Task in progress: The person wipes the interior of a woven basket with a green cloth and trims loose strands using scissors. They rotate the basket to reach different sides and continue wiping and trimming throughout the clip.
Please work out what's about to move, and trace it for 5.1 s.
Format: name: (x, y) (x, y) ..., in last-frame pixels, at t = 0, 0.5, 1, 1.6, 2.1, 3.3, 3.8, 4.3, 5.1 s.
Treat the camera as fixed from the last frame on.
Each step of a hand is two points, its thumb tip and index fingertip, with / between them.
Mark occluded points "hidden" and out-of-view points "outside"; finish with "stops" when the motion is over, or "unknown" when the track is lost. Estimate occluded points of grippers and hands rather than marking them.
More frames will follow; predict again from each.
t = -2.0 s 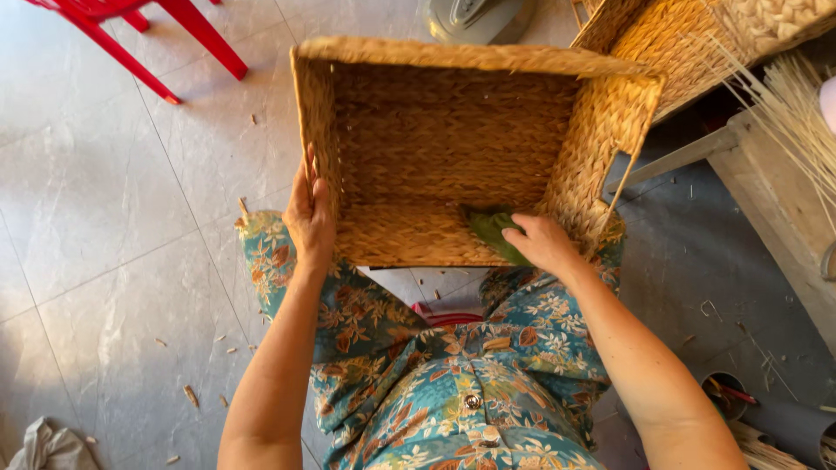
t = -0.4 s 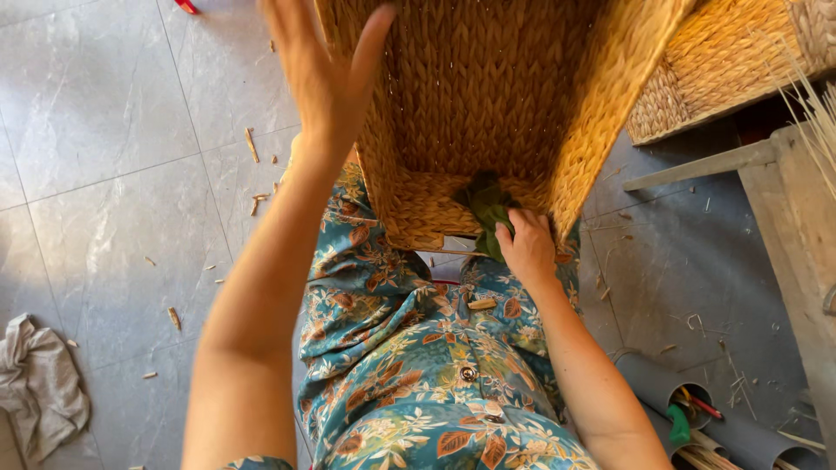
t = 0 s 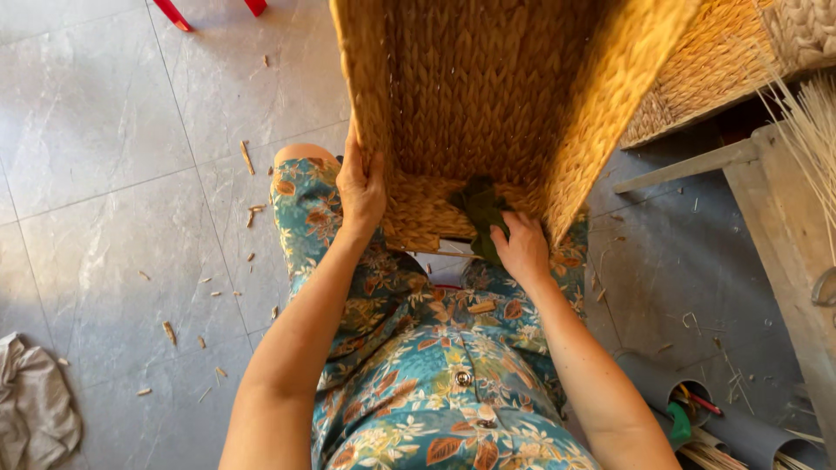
woven rectangular basket: (490, 91) (516, 118) (518, 124) (508, 121) (502, 110) (495, 112) (479, 104) (472, 100) (467, 98)
dark green cloth: (481, 213) (429, 163) (506, 198) (499, 196) (430, 194) (473, 201) (492, 190) (421, 189) (417, 199)
left hand: (380, 151)/(356, 111) (401, 138)/(384, 93) (403, 148)/(388, 104) (394, 144)/(377, 102) (392, 146)/(372, 103) (391, 149)/(374, 106) (377, 148)/(354, 106) (374, 145)/(349, 104) (370, 144)/(344, 103)
right hand: (494, 228)/(501, 214) (406, 209)/(405, 180) (495, 218)/(498, 207) (498, 217)/(504, 204) (421, 217)/(424, 198) (422, 211)/(430, 209) (484, 210)/(494, 204) (400, 222)/(407, 198) (400, 232)/(398, 209)

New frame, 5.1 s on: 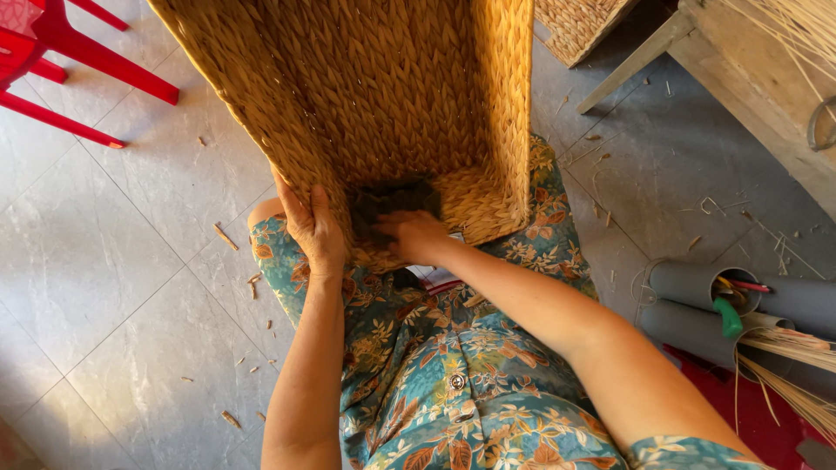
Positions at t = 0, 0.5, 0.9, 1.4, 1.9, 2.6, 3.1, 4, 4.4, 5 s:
woven rectangular basket: (385, 102) (398, 104) (397, 108) (401, 103) (399, 105) (410, 113) (407, 112) (392, 106) (406, 121) (426, 130)
dark green cloth: (392, 209) (424, 195) (425, 186) (395, 192) (458, 174) (464, 179) (430, 184) (460, 181) (394, 194) (400, 203)
left hand: (317, 186)/(274, 161) (321, 183)/(283, 156) (322, 184)/(282, 157) (324, 182)/(283, 155) (322, 183)/(281, 154) (330, 181)/(290, 154) (328, 182)/(288, 155) (319, 185)/(278, 158) (323, 186)/(280, 160) (333, 176)/(292, 153)
right hand: (389, 247)/(379, 225) (401, 236)/(403, 219) (442, 214)/(441, 194) (370, 233)/(366, 211) (436, 209)/(444, 198) (459, 207)/(467, 195) (434, 209)/(437, 188) (457, 213)/(468, 202) (382, 231)/(379, 210) (379, 244)/(379, 225)

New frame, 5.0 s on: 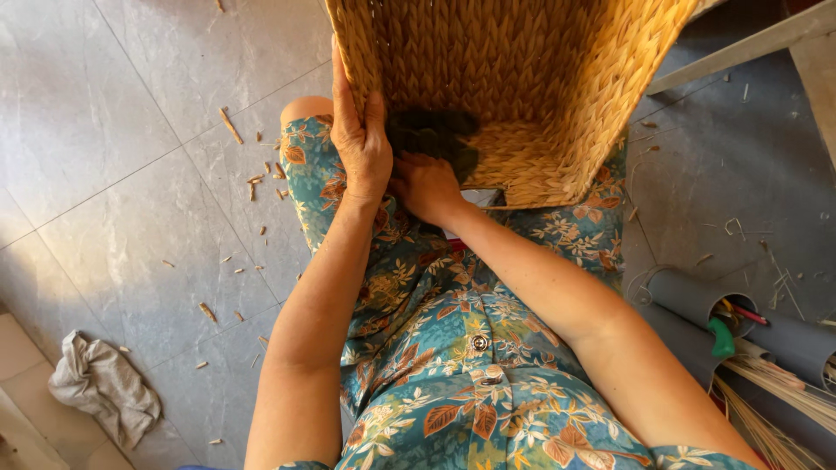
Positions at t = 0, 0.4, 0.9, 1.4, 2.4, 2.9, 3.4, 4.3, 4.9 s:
woven rectangular basket: (494, 65) outside outside outside outside outside (475, 85) (495, 83) (478, 82)
dark green cloth: (431, 140) (522, 132) (468, 124) (487, 120) (501, 121) (484, 139) (478, 143) (440, 143) (513, 132)
left hand: (373, 91)/(335, 49) (391, 92)/(357, 44) (400, 82)/(368, 32) (404, 77)/(375, 28) (400, 89)/(372, 35) (401, 11)/outside (381, 11)/outside (309, 127)/(274, 87) (309, 137)/(267, 99)
right hand: (398, 179)/(402, 159) (517, 166)/(529, 153) (445, 151)/(442, 128) (440, 143)/(439, 126) (509, 137)/(517, 126) (524, 118)/(513, 110) (492, 129)/(498, 117) (436, 172)/(444, 156) (520, 154)/(529, 141)

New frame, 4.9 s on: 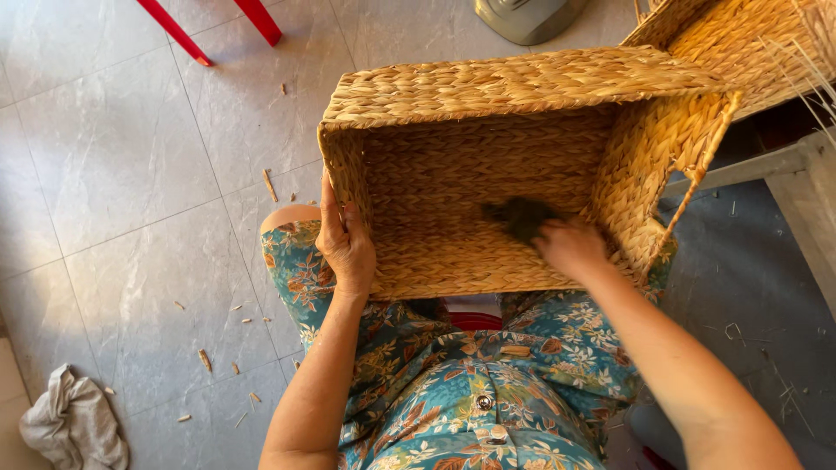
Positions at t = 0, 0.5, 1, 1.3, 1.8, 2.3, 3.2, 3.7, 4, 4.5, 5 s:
woven rectangular basket: (503, 176) (515, 177) (520, 178) (526, 180) (521, 181) (502, 176) (476, 193) (466, 188) (460, 189) (470, 189) (462, 179)
dark green cloth: (525, 219) (419, 236) (547, 211) (478, 218) (478, 227) (442, 242) (412, 241) (472, 212) (421, 195) stops
left hand: (350, 204)/(324, 171) (353, 199)/(330, 165) (360, 199)/(337, 165) (360, 197)/(336, 163) (357, 199)/(333, 166) (347, 200)/(319, 170) (331, 198)/(302, 175) (328, 196)/(298, 172) (321, 198)/(288, 175) (317, 178)/(286, 156) (351, 166)/(330, 142)
right hand: (531, 239)/(539, 229) (407, 255)/(412, 253) (555, 228)/(559, 222) (476, 237)/(480, 231) (505, 248)/(505, 236) (429, 281)/(426, 274) (392, 283)/(386, 268) (450, 225)/(462, 221) (438, 249)/(434, 228) (632, 245)/(659, 220) (631, 237)/(642, 223)

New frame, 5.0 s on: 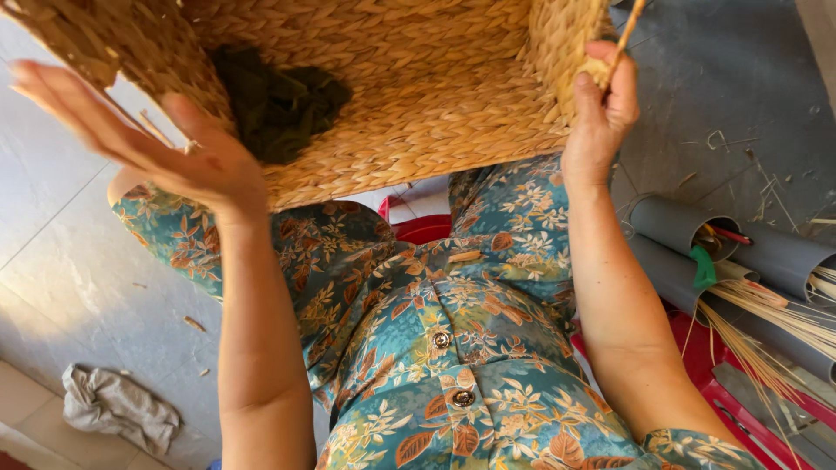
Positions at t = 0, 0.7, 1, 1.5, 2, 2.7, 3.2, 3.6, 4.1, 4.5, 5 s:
woven rectangular basket: (353, 59) (350, 49) (350, 49) (360, 57) (371, 59) (375, 57) (372, 57) (370, 58) stops
metal scissors: hidden hidden hidden hidden (537, 178) (496, 146) (482, 140) (505, 138) (522, 129) (506, 115) (504, 115)
left hand: (177, 100)/(110, 80) (434, 124)/(446, 104) (434, 117)/(435, 110) (431, 111)/(430, 105) (433, 103)/(434, 100) (425, 102)/(439, 93) (426, 100)/(436, 96) (426, 87)/(427, 82) (475, 72)/(476, 62) stops
right hand: (581, 76)/(592, 52) outside (811, 103)/outside (793, 132)/outside (544, 222)/(554, 158) (504, 189)/(515, 128) (480, 173)/(492, 121) (505, 179)/(516, 124) (518, 178)/(544, 111) (498, 144)/(521, 97) (505, 142)/(519, 101)

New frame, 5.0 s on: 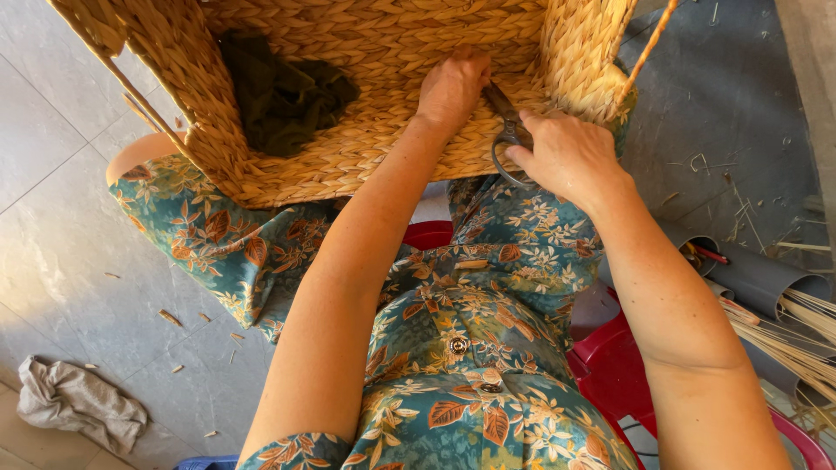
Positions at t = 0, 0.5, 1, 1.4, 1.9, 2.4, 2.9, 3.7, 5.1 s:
woven rectangular basket: (370, 59) (371, 61) (388, 57) (411, 55) (418, 54) (417, 51) (424, 48) (422, 48) (407, 58)
dark green cloth: (285, 97) (285, 97) (285, 97) (307, 80) (496, 105) (318, 95) (558, 84) (480, 64) (480, 64)
metal scissors: (509, 125) (512, 129) (548, 125) (554, 110) (558, 112) (550, 110) (583, 116) (430, 119) (473, 166)
left hand: (481, 76)/(482, 72) (473, 66)/(475, 64) (448, 180)/(456, 153) (314, 92)/(300, 55) (486, 116)/(494, 86) (331, 98)/(324, 79) (544, 74)/(536, 23) (357, 80)/(353, 80) (390, 139)/(387, 129)
right hand: (509, 153)/(524, 113) (515, 156)/(522, 121) (545, 145)/(559, 104) (548, 143)/(567, 102) (552, 140)/(573, 100) (543, 145)/(568, 101) (568, 139)/(594, 102) (437, 143)/(430, 96) (503, 207)/(478, 154)

